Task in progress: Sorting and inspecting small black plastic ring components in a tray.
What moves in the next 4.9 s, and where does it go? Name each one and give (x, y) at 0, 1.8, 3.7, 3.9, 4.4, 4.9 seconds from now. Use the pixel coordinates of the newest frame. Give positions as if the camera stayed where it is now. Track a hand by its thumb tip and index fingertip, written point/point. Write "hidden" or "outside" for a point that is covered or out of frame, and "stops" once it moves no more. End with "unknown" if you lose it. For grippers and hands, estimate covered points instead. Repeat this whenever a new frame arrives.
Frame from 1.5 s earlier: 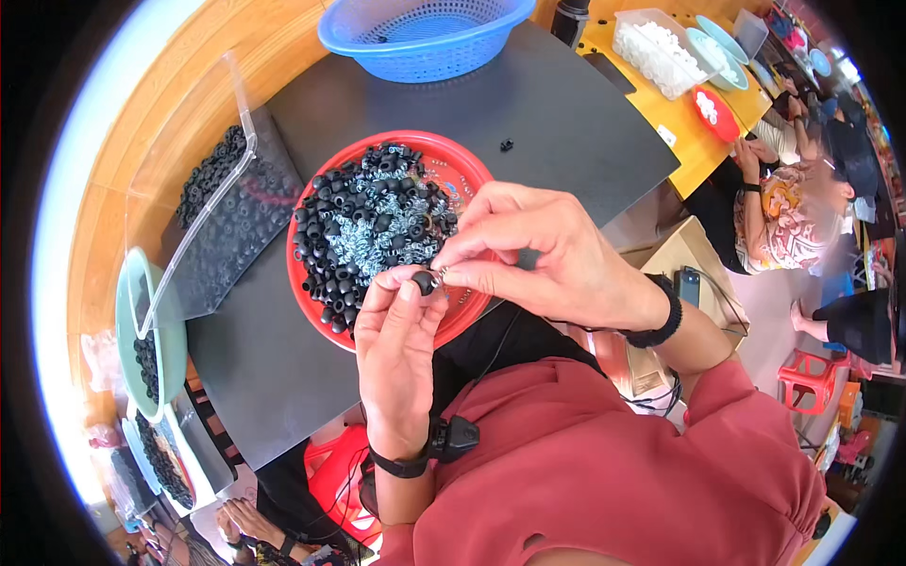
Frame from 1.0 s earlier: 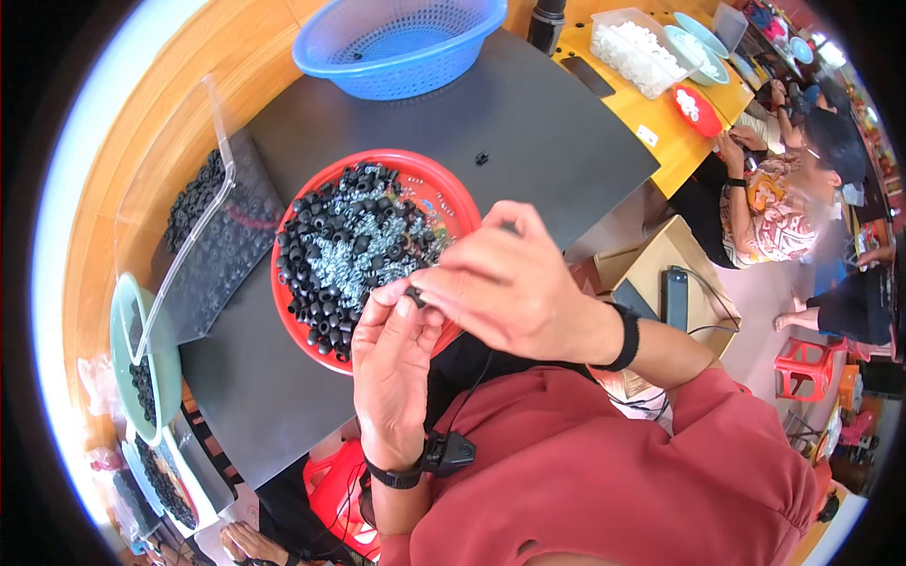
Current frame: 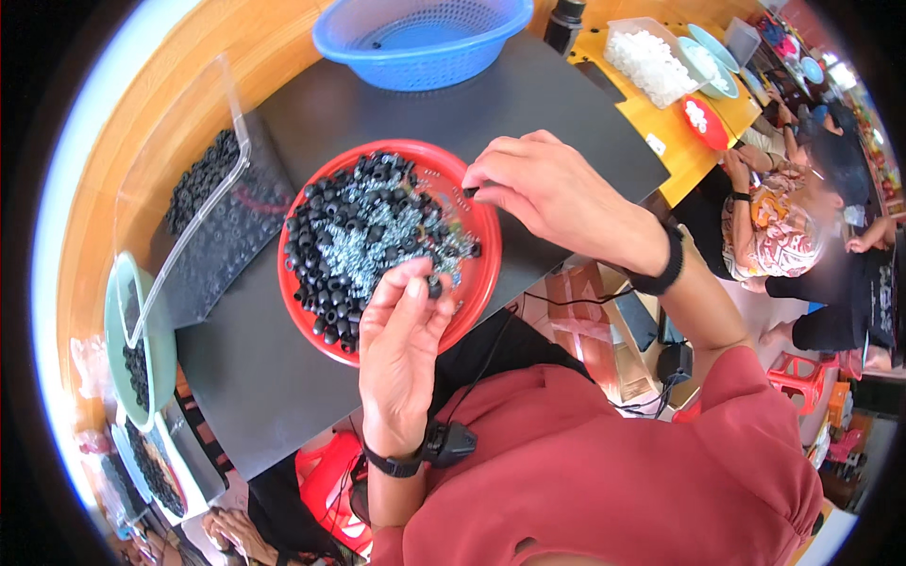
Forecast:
black round plastic housing: (433, 287) (442, 272) hidden hidden (269, 112) (284, 112)
small black plastic plunger: (470, 191) hidden hidden hidden (259, 90) hidden
left hand: (410, 285)/(420, 264) (413, 272)/(428, 244) outside (234, 116)/(270, 92) (241, 126)/(273, 100) (256, 127)/(284, 106)
right hand: (487, 199)/(484, 189) (456, 279)/(444, 245) (230, 153)/(239, 146) (233, 165)/(253, 148) (281, 131)/(265, 74) (279, 135)/(292, 93)

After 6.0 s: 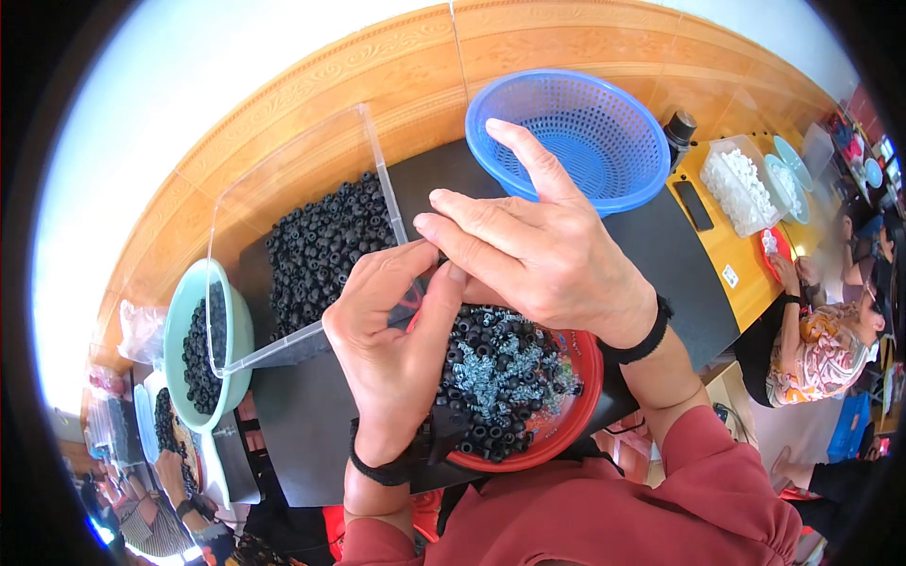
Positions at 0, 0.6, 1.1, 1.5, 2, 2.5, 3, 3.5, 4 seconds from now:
black round plastic housing: hidden (458, 274) (469, 269) (469, 281) (466, 261) (467, 256) hidden hidden hidden
left hand: (449, 276)/(440, 253) (439, 285)/(461, 260) (450, 263)/(472, 257) (440, 263)/(467, 264) (438, 255)/(470, 236) (449, 256)/(469, 234) (418, 271)/(445, 247) (409, 283)/(438, 254) (429, 269)/(445, 248)
right hand: (456, 272)/(439, 223) (460, 299)/(439, 243) (469, 288)/(454, 240) (470, 296)/(450, 243) (464, 277)/(455, 228) (480, 280)/(456, 236) (475, 259)/(448, 245) (464, 284)/(449, 274) (465, 249)/(450, 241)

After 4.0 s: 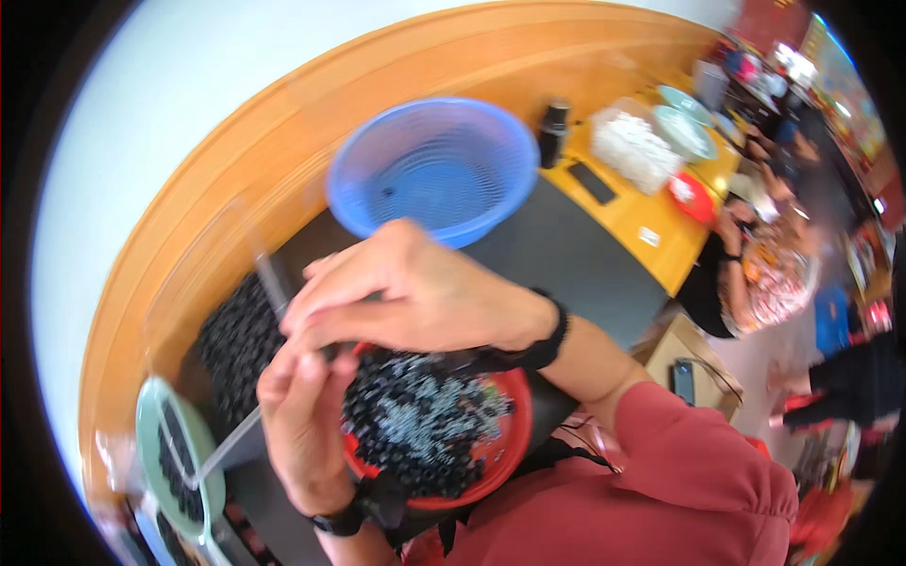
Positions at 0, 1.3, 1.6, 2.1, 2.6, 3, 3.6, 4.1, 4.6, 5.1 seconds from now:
black round plastic housing: hidden (313, 342) (316, 326) (328, 326) (340, 346) (336, 335) (336, 337) (328, 333) (383, 359) (339, 374)
small black plastic plunger: hidden hidden (311, 313) (322, 322) (333, 332) (332, 320) (323, 321) (319, 318) hidden hidden
left hand: (305, 354)/(318, 327) (285, 347)/(305, 319) (294, 335)/(328, 316) (307, 334)/(332, 306) (304, 349)/(341, 311) (303, 338)/(340, 301) (316, 340)/(325, 314) (307, 334)/(320, 308) (362, 358)/(374, 327) (482, 450)/(485, 419)
right hand: (316, 333)/(306, 328) (319, 355)/(289, 308) (324, 344)/(313, 302) (333, 346)/(313, 310) (344, 361)/(310, 323) (343, 353)/(310, 313) (336, 323)/(319, 317) (343, 364)/(302, 316) (389, 366)/(369, 325) (498, 446)/(484, 433)

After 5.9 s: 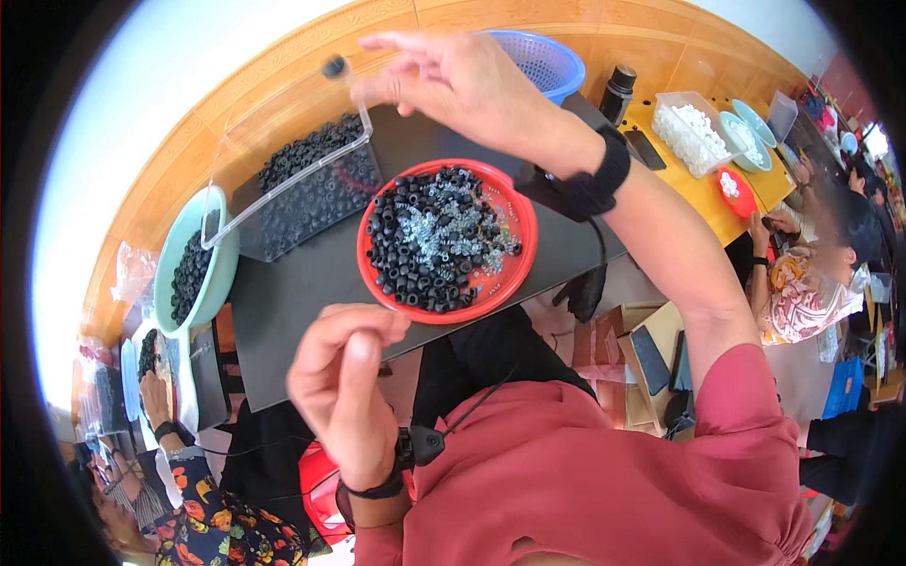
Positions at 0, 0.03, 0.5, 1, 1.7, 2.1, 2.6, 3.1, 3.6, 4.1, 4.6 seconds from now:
black round plastic housing: (334, 67) (304, 65) hidden hidden hidden hidden hidden hidden hidden hidden hidden
black round plastic housing: hidden hidden hidden hidden (463, 255) (439, 226) (408, 187) (409, 187) (431, 206) (445, 215) (444, 213)
small metal spring: hidden hidden hidden hidden hidden hidden hidden (449, 241) (461, 215) (449, 210) (446, 206)
left hand: (353, 341)/(379, 339) (335, 357)/(366, 357) unknown
right hand: (361, 119)/(389, 108) (350, 101)/(371, 93) (582, 246)/(580, 242) (556, 235)/(557, 228) (470, 264)/(469, 250) (446, 216)/(438, 200) (455, 271)/(450, 266) (462, 241)/(465, 239) (465, 212)/(464, 220) (455, 206)/(452, 217) (451, 199)/(456, 228)

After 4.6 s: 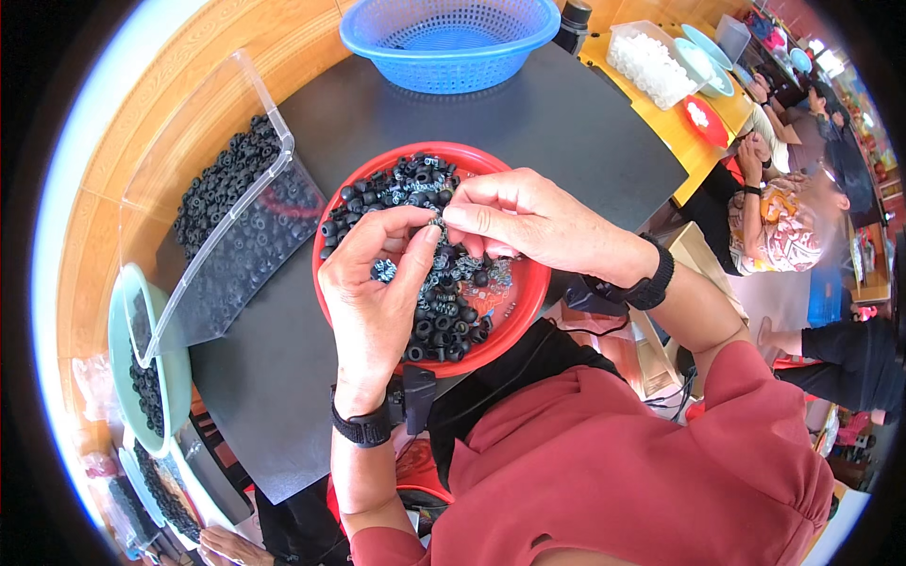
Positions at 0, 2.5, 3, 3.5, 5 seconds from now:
black round plastic housing: (436, 228) hidden hidden hidden (389, 247)
left hand: (430, 236)/(427, 218) (336, 230)/(344, 219) (289, 261)/(295, 247) (284, 299)/(289, 242) (363, 237)/(388, 219)
right hand: (447, 212)/(458, 246) (542, 207)/(553, 212) (511, 231)/(529, 238) (523, 238)/(538, 244) (481, 218)/(489, 206)

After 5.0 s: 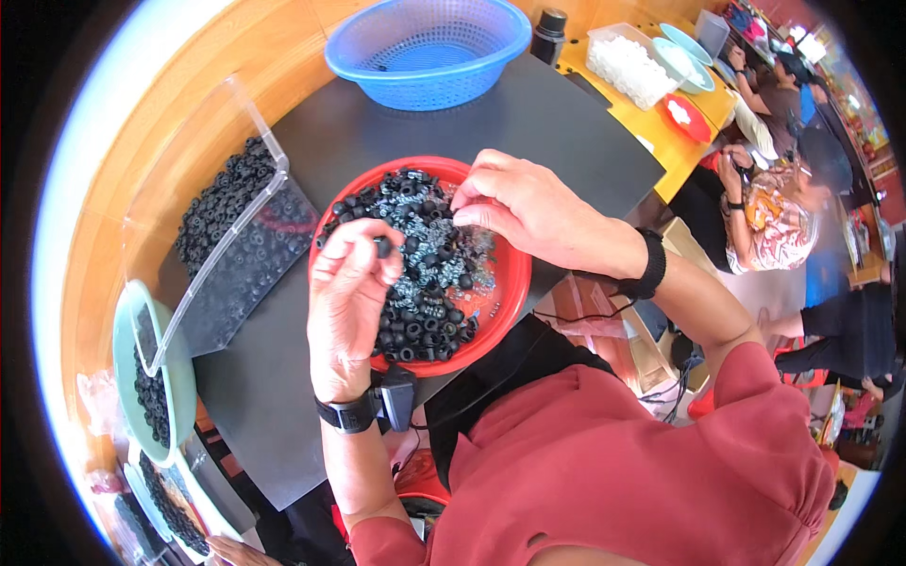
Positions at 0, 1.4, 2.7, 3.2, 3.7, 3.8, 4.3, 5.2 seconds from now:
black round plastic housing: (382, 246) (356, 223) (340, 220) (351, 223) (338, 238) (319, 244) (313, 205) (308, 120)
small black plastic plunger: hidden (344, 201) (333, 214) (342, 211) hidden hidden hidden (296, 110)
left hand: (359, 237)/(381, 222) (352, 227)/(333, 189) (341, 225)/(309, 195) (340, 225)/(346, 210) (313, 241)/(326, 208) (280, 256)/(297, 217) (190, 190)/(235, 136) (280, 124)/(315, 104)
right hand: (465, 219)/(473, 209) (356, 194)/(345, 191) (356, 230)/(329, 204) (364, 235)/(336, 199) (350, 247)/(323, 208) (327, 258)/(312, 215) (251, 173)/(272, 133) (328, 149)/(283, 93)

